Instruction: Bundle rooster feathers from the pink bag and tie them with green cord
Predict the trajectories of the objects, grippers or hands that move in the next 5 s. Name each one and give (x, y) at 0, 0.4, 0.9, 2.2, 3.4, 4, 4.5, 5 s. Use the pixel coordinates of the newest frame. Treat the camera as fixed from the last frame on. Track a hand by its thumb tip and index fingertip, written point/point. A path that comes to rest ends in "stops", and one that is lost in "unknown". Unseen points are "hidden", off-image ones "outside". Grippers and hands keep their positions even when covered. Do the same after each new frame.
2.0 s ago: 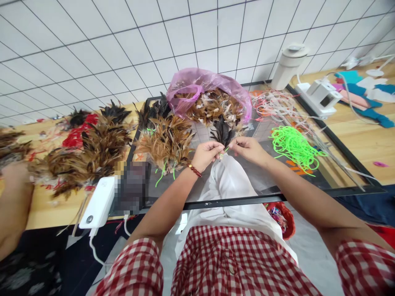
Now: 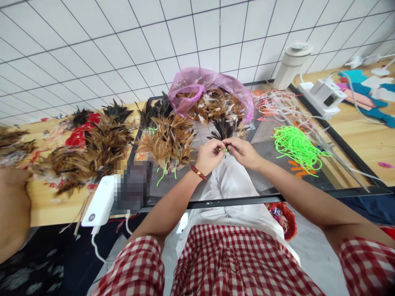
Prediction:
right hand: (227, 147)/(220, 146) (226, 147)/(221, 148) (228, 145)/(224, 145) (231, 148)/(229, 149) (231, 149)/(230, 150) (228, 150)/(228, 153) (229, 148)/(225, 147) (228, 151)/(225, 149)

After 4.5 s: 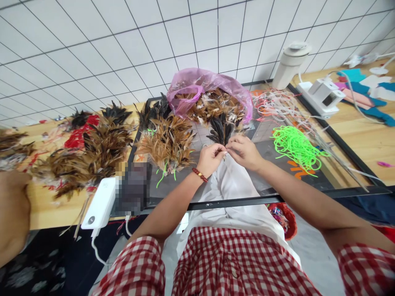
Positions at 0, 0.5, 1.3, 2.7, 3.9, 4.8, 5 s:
left hand: (226, 152)/(226, 153) (225, 152)/(223, 150) (223, 153)/(231, 148) (222, 151)/(227, 147) (220, 155)/(226, 147) (220, 145)/(215, 139) (218, 149)/(219, 146)

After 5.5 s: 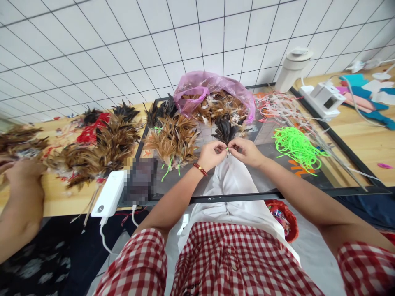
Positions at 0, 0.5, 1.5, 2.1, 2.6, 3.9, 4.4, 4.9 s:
black feather bundle with green cord: (226, 132) (226, 132) (228, 131) (228, 133) (231, 129) (233, 129) (201, 96) (147, 109)
left hand: (225, 151)/(227, 149) (223, 151)/(224, 151) (222, 150)/(223, 149) (224, 141)/(220, 140) (227, 152)/(227, 154) (230, 141)/(226, 146) (198, 126)/(196, 130) (153, 130)/(151, 132)
right hand: (229, 150)/(229, 151) (230, 150)/(228, 148) (230, 145)/(226, 147) (232, 146)/(230, 148) (234, 144)/(233, 147) (229, 152)/(223, 151) (232, 145)/(227, 141) (231, 148)/(225, 145)

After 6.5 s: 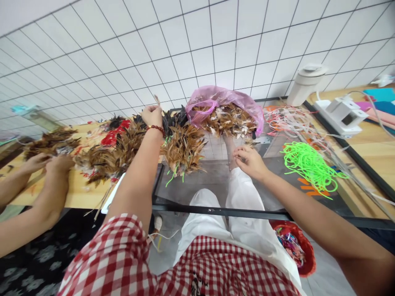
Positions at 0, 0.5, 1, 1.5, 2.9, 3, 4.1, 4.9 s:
small bunch of brown and white feathers: (157, 101) (237, 141) (229, 138) (225, 141) (232, 144) (231, 144) (230, 142) (225, 142)
left hand: (170, 108)/(168, 110) (245, 146)/(238, 147) (223, 135)/(220, 139) (228, 139)/(224, 139) (235, 143)/(233, 147) (233, 141)/(232, 146) (233, 139)/(232, 142) (227, 140)/(228, 144)
right hand: (236, 158)/(232, 158) (234, 141)/(241, 143) (238, 144)/(235, 144) (233, 129)/(235, 130) (237, 133)/(237, 136) (244, 129)/(241, 130) (226, 146)/(234, 137) (211, 129)/(210, 128)

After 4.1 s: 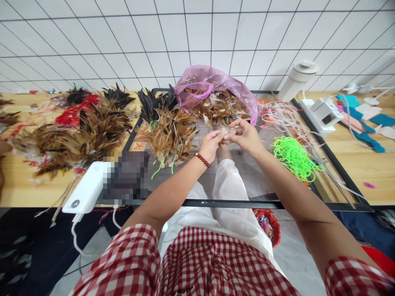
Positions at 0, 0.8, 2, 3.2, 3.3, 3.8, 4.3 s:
right hand: (222, 137)/(229, 128) (203, 117)/(201, 116) (225, 131)/(224, 130) (226, 130)/(221, 129) (225, 131)/(224, 133) (223, 126)/(224, 127) (227, 119)/(223, 115)

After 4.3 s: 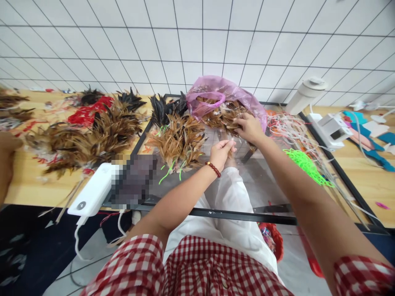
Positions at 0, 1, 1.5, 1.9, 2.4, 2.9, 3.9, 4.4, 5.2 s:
right hand: (236, 128)/(232, 124) (254, 130)/(253, 128) (219, 130)/(216, 128) (230, 110)/(232, 110) (233, 116)/(238, 117) (264, 142)/(260, 142) (237, 144)/(237, 143) (234, 155)/(234, 155) (239, 142)/(238, 145)

